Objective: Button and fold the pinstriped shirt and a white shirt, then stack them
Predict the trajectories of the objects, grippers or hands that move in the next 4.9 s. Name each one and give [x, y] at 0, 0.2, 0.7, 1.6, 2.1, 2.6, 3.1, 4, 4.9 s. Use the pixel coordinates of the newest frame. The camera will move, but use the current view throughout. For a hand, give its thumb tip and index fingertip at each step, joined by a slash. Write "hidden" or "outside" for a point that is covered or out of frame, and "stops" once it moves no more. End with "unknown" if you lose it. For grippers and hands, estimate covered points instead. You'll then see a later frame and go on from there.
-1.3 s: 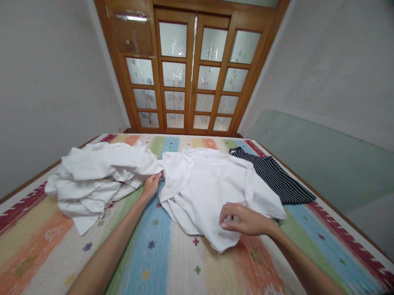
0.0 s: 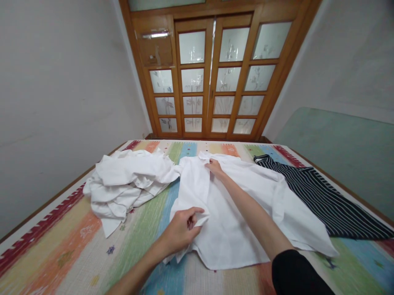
white button-up shirt: [227, 206] [224, 203] [219, 206] [220, 207] [221, 208] [222, 206] [226, 204] [232, 212] [229, 224]
left hand: [202, 227]/[206, 214] [208, 229]/[210, 216] [160, 181]/[165, 172] [189, 189]/[187, 179] [182, 181]/[179, 174] [184, 177]/[175, 171] [184, 176]/[174, 172] [180, 212]/[179, 212] [187, 217]/[183, 221]
right hand: [206, 161]/[203, 162] [211, 152]/[211, 149] [200, 173]/[200, 167] [210, 174]/[210, 171] [215, 173]/[213, 171] [211, 185]/[209, 178] [229, 180]/[224, 173] [258, 269]/[255, 272] [224, 209]/[223, 204]

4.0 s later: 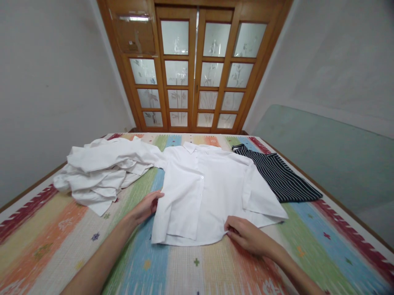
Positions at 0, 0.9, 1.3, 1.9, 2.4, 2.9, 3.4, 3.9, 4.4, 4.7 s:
white button-up shirt: [211, 191] [208, 201] [206, 201] [206, 201] [207, 201] [208, 197] [208, 200] [207, 200] [205, 201] [204, 202]
left hand: [165, 195]/[164, 196] [171, 198]/[168, 203] [165, 198]/[161, 204] [166, 203]/[165, 200] [167, 198]/[165, 202] [161, 171]/[160, 166] [160, 172]/[159, 167] [183, 187]/[177, 177] [178, 186]/[173, 175] [178, 188]/[173, 176]
right hand: [229, 232]/[227, 235] [204, 190]/[203, 186] [201, 183]/[200, 177] [199, 183]/[202, 176] [206, 185]/[208, 172] [202, 229]/[196, 195] [214, 256]/[201, 236] [198, 266]/[198, 264] unknown

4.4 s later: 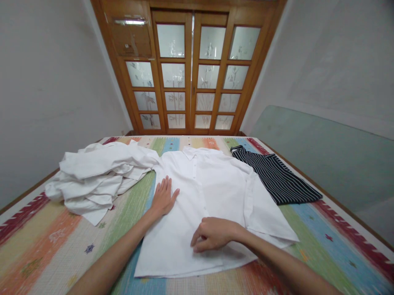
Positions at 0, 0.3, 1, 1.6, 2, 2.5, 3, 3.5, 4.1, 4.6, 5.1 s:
left hand: [177, 191]/[171, 179] [176, 193]/[171, 180] [176, 194]/[171, 182] [178, 196]/[171, 182] [178, 196]/[172, 182] [178, 196]/[172, 182] [178, 196]/[172, 181] [178, 197]/[172, 182] [171, 200]/[167, 184] [176, 194]/[172, 182] [191, 182]/[192, 174]

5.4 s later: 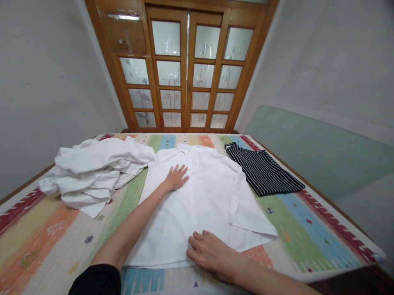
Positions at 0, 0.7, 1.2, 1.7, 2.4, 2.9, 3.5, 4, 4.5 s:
white button-up shirt: [196, 202] [196, 202] [196, 202] [195, 204] [192, 203] [190, 203] [190, 198] stops
left hand: [188, 178]/[188, 169] [192, 177]/[191, 169] [194, 179]/[193, 170] [197, 177]/[197, 167] [209, 178]/[211, 176] [196, 168]/[193, 164] [187, 171]/[189, 168] stops
right hand: [198, 259]/[195, 259] [208, 229]/[208, 227] [228, 197]/[225, 195] [221, 206]/[220, 198] [222, 199]/[218, 189] [198, 203]/[193, 208] [210, 156]/[205, 152] [202, 145]/[200, 144] [194, 153]/[193, 152]

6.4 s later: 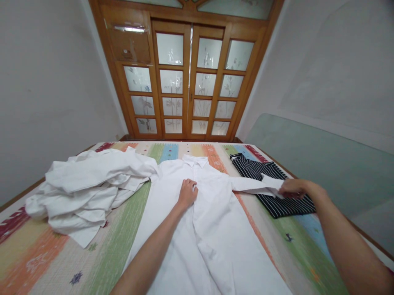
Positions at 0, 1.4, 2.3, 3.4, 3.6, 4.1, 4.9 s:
white button-up shirt: [197, 223] [195, 217] [195, 215] [195, 212] stops

